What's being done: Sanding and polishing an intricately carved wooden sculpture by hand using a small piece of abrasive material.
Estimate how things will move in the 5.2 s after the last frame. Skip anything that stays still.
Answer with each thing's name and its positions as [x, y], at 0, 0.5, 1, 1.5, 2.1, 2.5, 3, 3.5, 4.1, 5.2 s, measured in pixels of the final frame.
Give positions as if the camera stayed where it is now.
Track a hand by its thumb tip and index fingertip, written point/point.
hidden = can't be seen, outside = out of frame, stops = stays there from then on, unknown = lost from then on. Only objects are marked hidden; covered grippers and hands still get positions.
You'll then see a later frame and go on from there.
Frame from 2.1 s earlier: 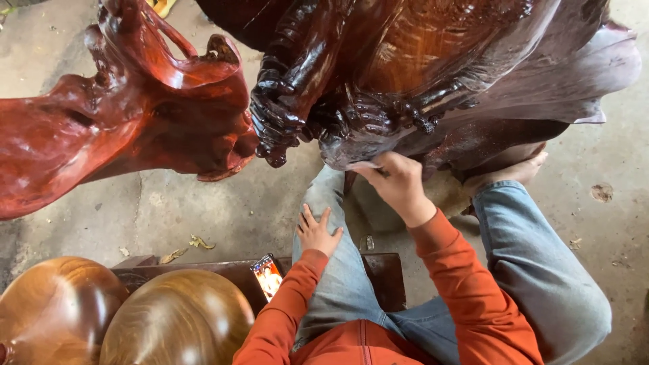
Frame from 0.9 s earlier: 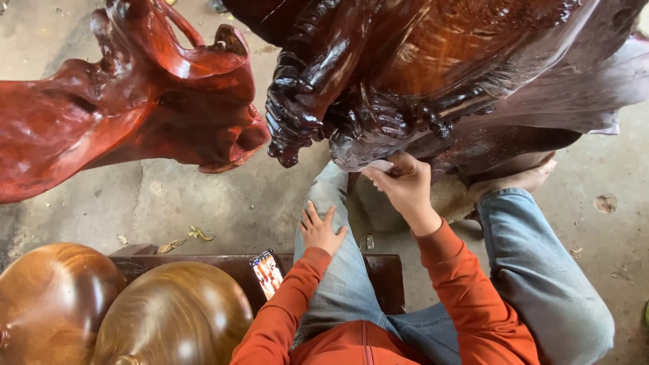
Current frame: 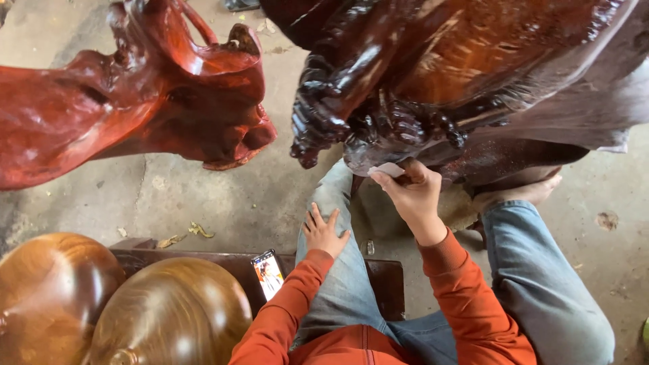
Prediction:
small gray piece of sandpaper: [386, 170] [405, 167] [400, 171] [405, 169] [393, 170] [382, 176] [344, 185] [406, 170] [414, 165] [402, 165]
right hand: [367, 174]/[384, 174] [391, 165]/[408, 182] [395, 166]/[404, 183] [401, 165]/[403, 175] [398, 165]/[389, 170] [385, 167]/[378, 175] [357, 175]/[355, 183] [413, 161]/[420, 163] [409, 155]/[411, 160] [392, 157]/[396, 160]

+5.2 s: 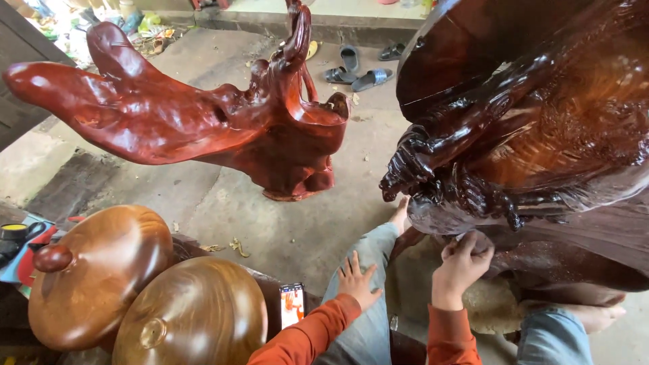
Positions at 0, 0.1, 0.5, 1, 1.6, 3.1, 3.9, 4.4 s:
small gray piece of sandpaper: [473, 241] [468, 249] [472, 248] [462, 246] [474, 243] [450, 224] [523, 236] [624, 178]
right hand: [465, 232]/[468, 235] [463, 239]/[467, 241] [472, 239]/[474, 240] [469, 237]/[470, 236] [471, 234]/[472, 237] [450, 220]/[454, 226] [514, 232]/[522, 232] [619, 167]/[623, 169]

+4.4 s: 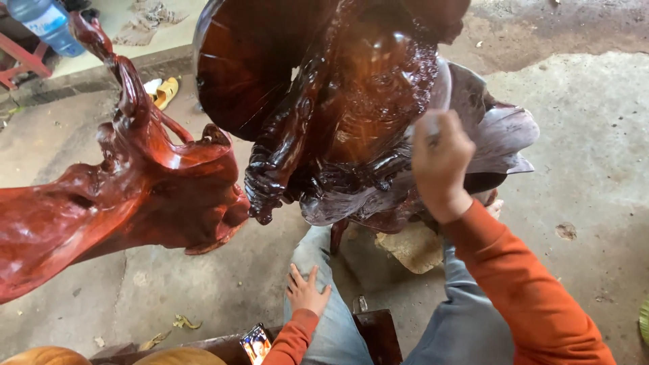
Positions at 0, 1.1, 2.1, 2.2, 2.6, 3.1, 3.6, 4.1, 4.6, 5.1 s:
small gray piece of sandpaper: [426, 128] [396, 142] [378, 162] [371, 163] [396, 152] [405, 157] [379, 174] [382, 170] [389, 162] [391, 166]
right hand: [420, 120]/[422, 121] [391, 151]/[391, 148] [384, 162]/[386, 168] [377, 169]/[377, 166] [393, 158]/[395, 152] [399, 164]/[400, 163] [388, 170]/[391, 180] [391, 169]/[390, 172] [387, 165]/[385, 165] [391, 167]/[391, 175]

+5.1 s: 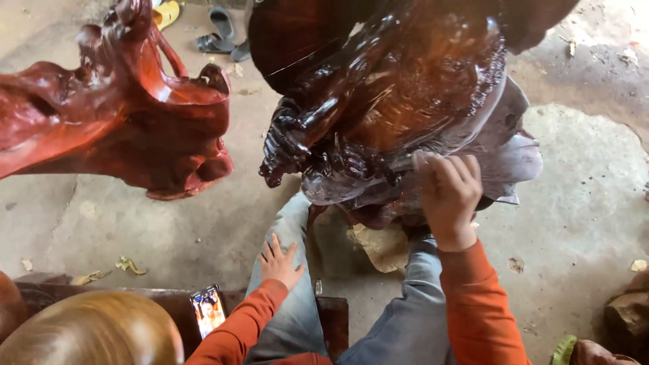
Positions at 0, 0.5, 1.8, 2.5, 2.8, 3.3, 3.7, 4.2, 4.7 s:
small gray piece of sandpaper: [420, 159] [405, 163] [415, 152] [402, 156] [399, 160] [407, 160] [411, 158] [408, 157] [404, 152]
right hand: [420, 161]/[417, 169] [408, 161]/[407, 167] [407, 147]/[411, 158] [408, 157]/[407, 159] [410, 162]/[398, 162] [419, 167]/[413, 156] [415, 173]/[405, 160] [413, 167]/[406, 155] [411, 161]/[402, 146]

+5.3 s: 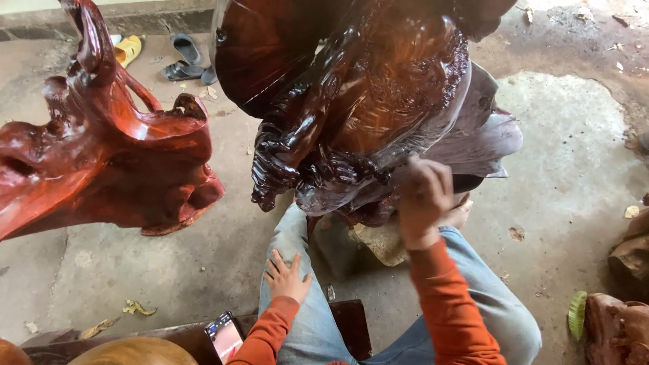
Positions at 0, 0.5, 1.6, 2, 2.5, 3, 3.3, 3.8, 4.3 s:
small gray piece of sandpaper: [408, 165] [387, 174] [409, 166] [395, 173] [416, 170] [386, 166] [383, 173] [386, 167] [400, 173]
right hand: [398, 168]/[403, 162] [390, 175]/[393, 176] [404, 169]/[409, 169] [393, 175]/[399, 175] [407, 181]/[410, 166] [382, 162]/[390, 161] [384, 169]/[382, 173] [388, 163]/[391, 166] [396, 171]/[393, 171]

